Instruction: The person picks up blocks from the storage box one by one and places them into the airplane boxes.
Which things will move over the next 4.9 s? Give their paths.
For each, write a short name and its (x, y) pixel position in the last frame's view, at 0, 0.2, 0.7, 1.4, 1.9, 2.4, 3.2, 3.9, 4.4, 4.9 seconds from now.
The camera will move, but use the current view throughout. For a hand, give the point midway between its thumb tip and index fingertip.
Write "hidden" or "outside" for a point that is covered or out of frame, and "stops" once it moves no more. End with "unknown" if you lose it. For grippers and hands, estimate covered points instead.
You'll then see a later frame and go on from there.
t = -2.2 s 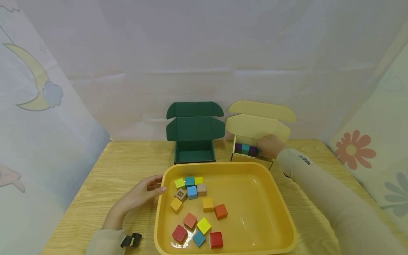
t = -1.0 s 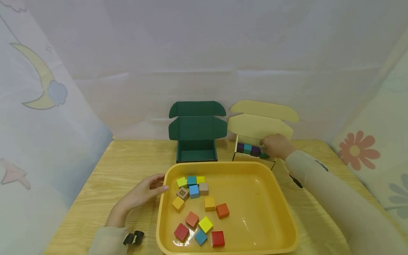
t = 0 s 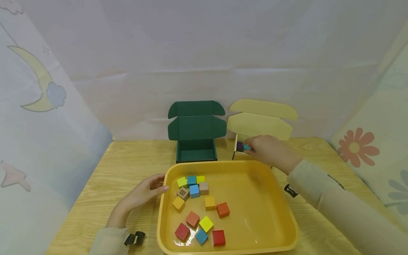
yellow-orange block: (210, 203) (210, 203) (210, 203) (210, 203) (210, 203) (207, 203) (206, 204) (213, 192) (223, 173) (233, 152)
right hand: (249, 150) (244, 153) (227, 167) (210, 187) (209, 200) (209, 206) (208, 207) (214, 196) (225, 176) (236, 156)

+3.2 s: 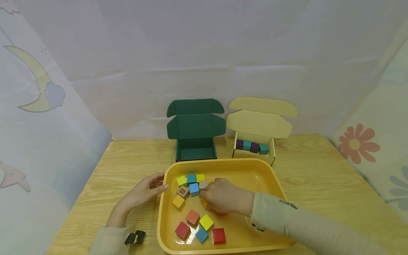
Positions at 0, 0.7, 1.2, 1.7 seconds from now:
yellow-orange block: (206, 202) (213, 191) (223, 171) (233, 150)
right hand: (208, 205) (214, 194) (224, 174) (235, 154)

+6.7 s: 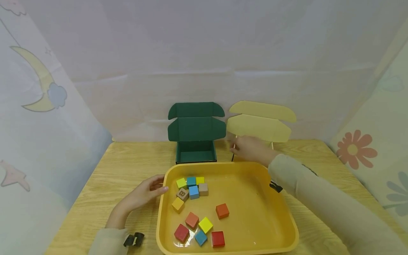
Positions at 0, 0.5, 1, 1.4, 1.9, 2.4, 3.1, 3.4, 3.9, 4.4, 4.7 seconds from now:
red-orange block: (222, 211) (222, 211) (222, 211) (222, 211) (222, 211) (218, 213) (219, 214) (223, 211) (231, 195) (242, 180) (247, 171)
right hand: (236, 152) (229, 166) (226, 185) (225, 197) (225, 211) (222, 218) (224, 218) (229, 213) (238, 196) (249, 183) (252, 174)

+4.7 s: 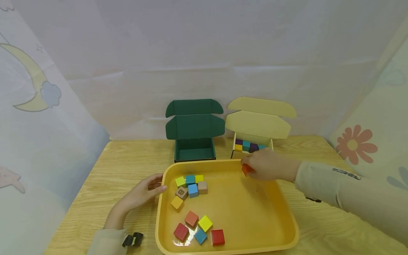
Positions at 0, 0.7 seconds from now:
red-orange block: (247, 169) (250, 149)
right hand: (252, 172) (253, 152)

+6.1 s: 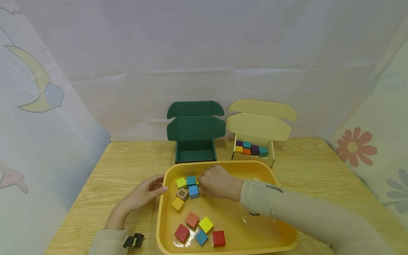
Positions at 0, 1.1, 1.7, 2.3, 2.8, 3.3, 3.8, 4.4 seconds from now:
plain wooden block: (202, 192) (202, 192) (209, 193) (222, 193) (230, 190) (239, 182) (246, 172) (254, 161)
right hand: (206, 187) (204, 188) (213, 190) (227, 190) (236, 189) (245, 182) (251, 173) (257, 162)

